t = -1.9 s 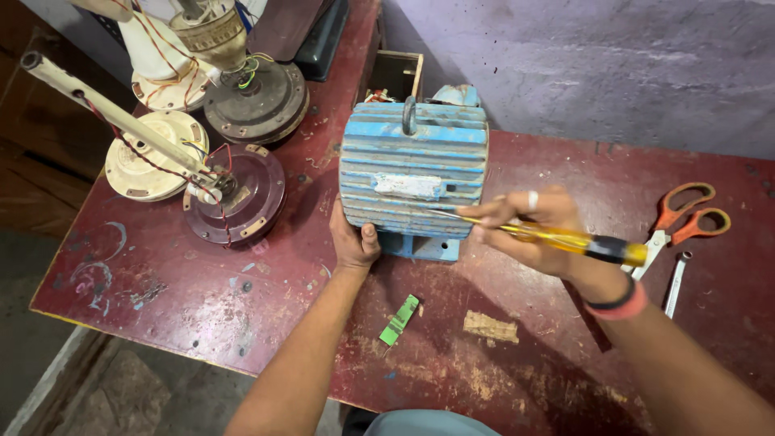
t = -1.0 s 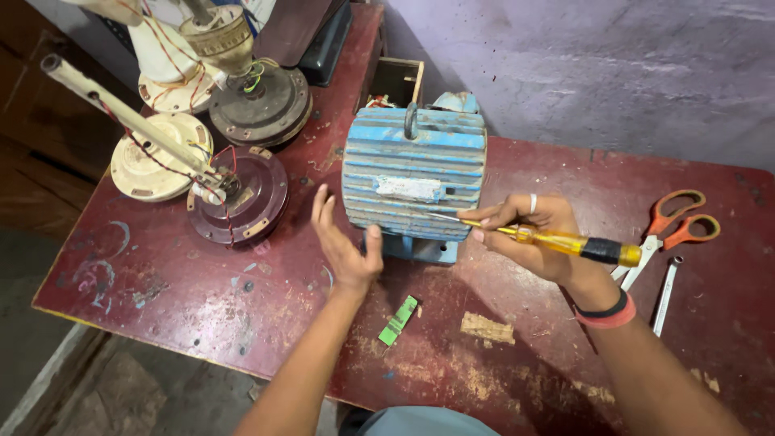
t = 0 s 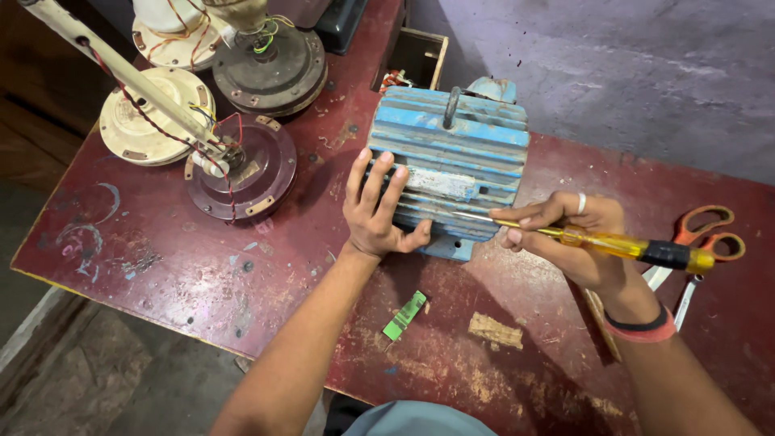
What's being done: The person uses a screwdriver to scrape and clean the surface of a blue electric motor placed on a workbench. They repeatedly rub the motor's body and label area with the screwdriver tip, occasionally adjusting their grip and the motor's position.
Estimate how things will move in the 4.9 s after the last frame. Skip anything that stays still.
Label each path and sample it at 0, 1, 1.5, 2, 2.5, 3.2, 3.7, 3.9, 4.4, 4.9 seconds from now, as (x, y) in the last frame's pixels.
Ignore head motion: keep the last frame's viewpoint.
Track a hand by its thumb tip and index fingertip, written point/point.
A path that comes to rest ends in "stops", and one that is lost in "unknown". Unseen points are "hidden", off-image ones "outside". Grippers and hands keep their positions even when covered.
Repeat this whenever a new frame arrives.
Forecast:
yellow-handled screwdriver with black tape: (581, 240) (576, 255) (587, 254) (608, 254) (661, 271) (574, 308) (541, 323) (547, 311) (579, 289) (617, 250)
left hand: (428, 216)/(401, 166) (410, 209)/(401, 166) (409, 209)/(400, 165) (408, 209)/(399, 166) (408, 209)/(397, 165) (404, 210)/(395, 168) (388, 203)/(379, 159) (391, 204)/(380, 160) (405, 208)/(391, 144) (403, 205)/(391, 146)
right hand: (513, 233)/(525, 232) (515, 244)/(527, 245) (522, 238)/(532, 238) (539, 237)/(549, 239) (584, 257)/(599, 257) (527, 292)/(534, 294) (498, 301)/(507, 302) (508, 282)/(516, 287) (535, 259)/(549, 252) (547, 218)/(560, 223)

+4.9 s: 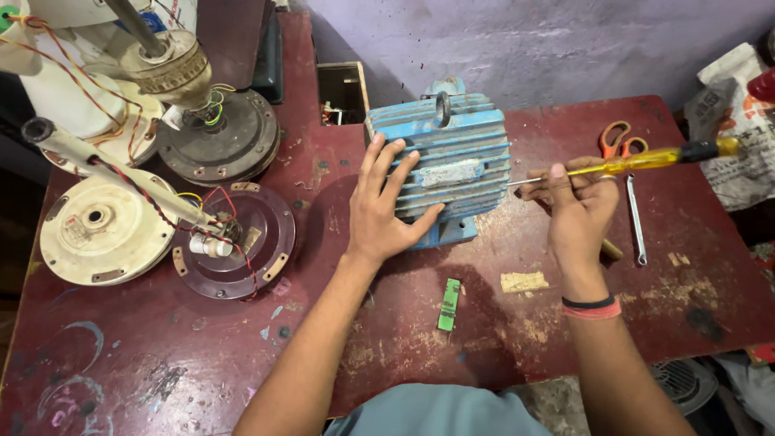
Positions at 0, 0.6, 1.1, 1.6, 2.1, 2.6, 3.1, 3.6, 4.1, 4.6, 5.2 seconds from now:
yellow-handled screwdriver with black tape: (618, 166) (600, 176) (582, 179) (548, 175) (567, 172) (575, 182) (582, 201) (571, 201) (574, 206) (563, 204) (563, 198)
right hand: (555, 165)/(563, 166) (530, 175)/(534, 179) (519, 176)/(529, 182) (495, 181)/(507, 184) (501, 174)/(512, 177) (505, 188)/(514, 182) (503, 203)/(510, 200) (502, 194)/(514, 201) stops

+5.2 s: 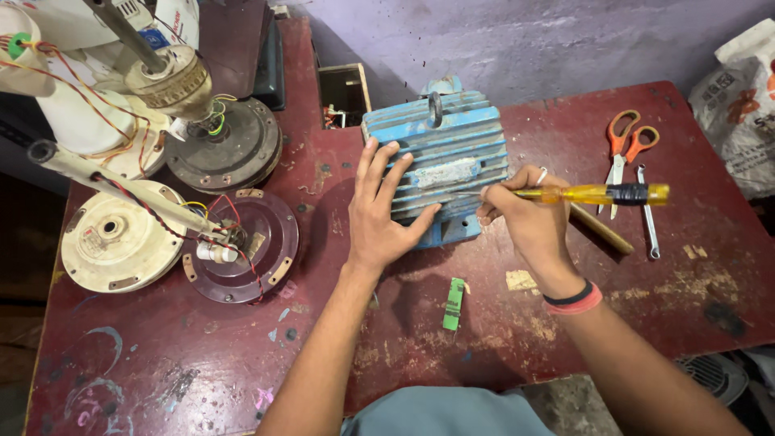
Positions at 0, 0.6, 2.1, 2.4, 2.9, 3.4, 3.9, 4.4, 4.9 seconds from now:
yellow-handled screwdriver with black tape: (559, 194) (557, 196) (589, 183) (578, 177) (588, 174) (574, 168) (561, 175) (548, 180) (577, 217)
left hand: (436, 205)/(410, 157) (442, 202)/(413, 156) (457, 197)/(412, 155) (458, 197)/(411, 155) (460, 197)/(414, 154) (460, 198)/(414, 154) (459, 196)/(414, 154) (460, 195)/(415, 152) (465, 209)/(471, 230)
right hand: (497, 188)/(512, 197) (498, 188)/(513, 195) (538, 185)/(525, 181) (528, 192)/(516, 181) (533, 176)/(520, 175) (523, 171)/(512, 178) (514, 177)/(503, 183) (508, 179)/(499, 187) (520, 211)/(514, 207)

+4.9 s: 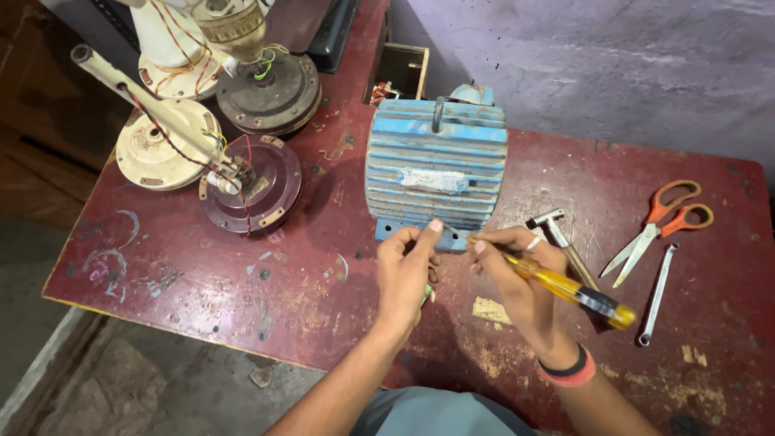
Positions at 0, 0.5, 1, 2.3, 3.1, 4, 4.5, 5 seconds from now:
yellow-handled screwdriver with black tape: (535, 272) (521, 265) (520, 260) (524, 247) (511, 264) (504, 253) (546, 252) (554, 231)
left hand: (438, 224)/(439, 246) (457, 209)/(471, 228) (457, 203)/(469, 224) (451, 205)/(462, 225) (450, 209)/(461, 230) (443, 203)/(453, 230) (443, 222)/(450, 233) (422, 213)/(386, 185)
right hand: (482, 245)/(480, 240) (478, 241)/(480, 227) (475, 228)/(477, 221) (477, 227)/(475, 225) (465, 233)/(475, 230) (459, 229)/(466, 226) (479, 228)/(483, 225) (490, 221)/(492, 216)

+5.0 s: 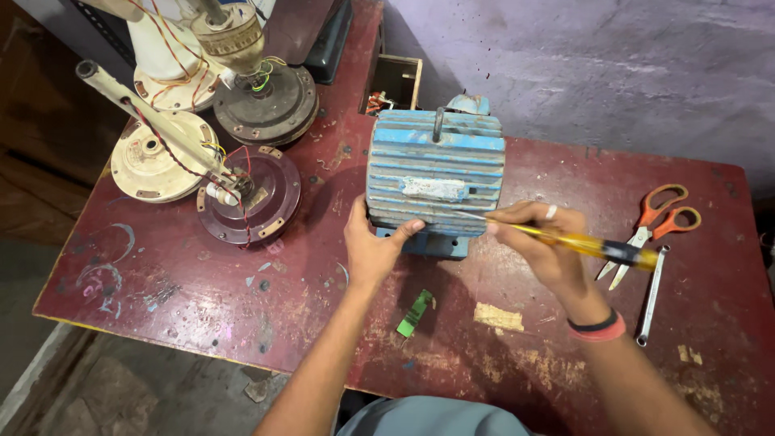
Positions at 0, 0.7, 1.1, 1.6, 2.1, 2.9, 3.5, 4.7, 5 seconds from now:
yellow-handled screwdriver with black tape: (552, 236) (548, 238) (539, 244) (542, 244) (595, 227) (591, 216) (578, 220) (570, 222) (597, 224)
right hand: (490, 228)/(491, 223) (476, 223)/(480, 223) (480, 228)/(486, 224) (494, 231)/(502, 228) (531, 224)/(538, 226) (527, 219)/(541, 221) (516, 217)/(527, 219) (510, 220)/(521, 221) (529, 221)/(535, 221)

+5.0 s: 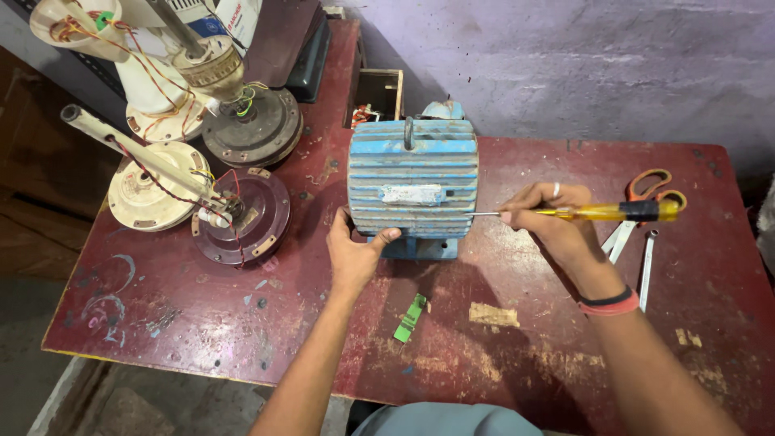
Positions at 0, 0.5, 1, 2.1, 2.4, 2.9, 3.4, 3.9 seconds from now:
yellow-handled screwdriver with black tape: (572, 212) (555, 218) (499, 236) (552, 228) (552, 212) (541, 207) (523, 211) (552, 209)
left hand: (397, 227)/(370, 211) (397, 226)/(369, 212) (398, 225)/(370, 212) (414, 231)/(337, 177) stops
right hand: (507, 215)/(513, 215) (498, 217)/(504, 216) (465, 246)/(468, 243) (496, 225)/(493, 218) (500, 214)/(493, 211) (504, 205)/(498, 210) (494, 208)/(488, 213) (503, 209)/(502, 213)

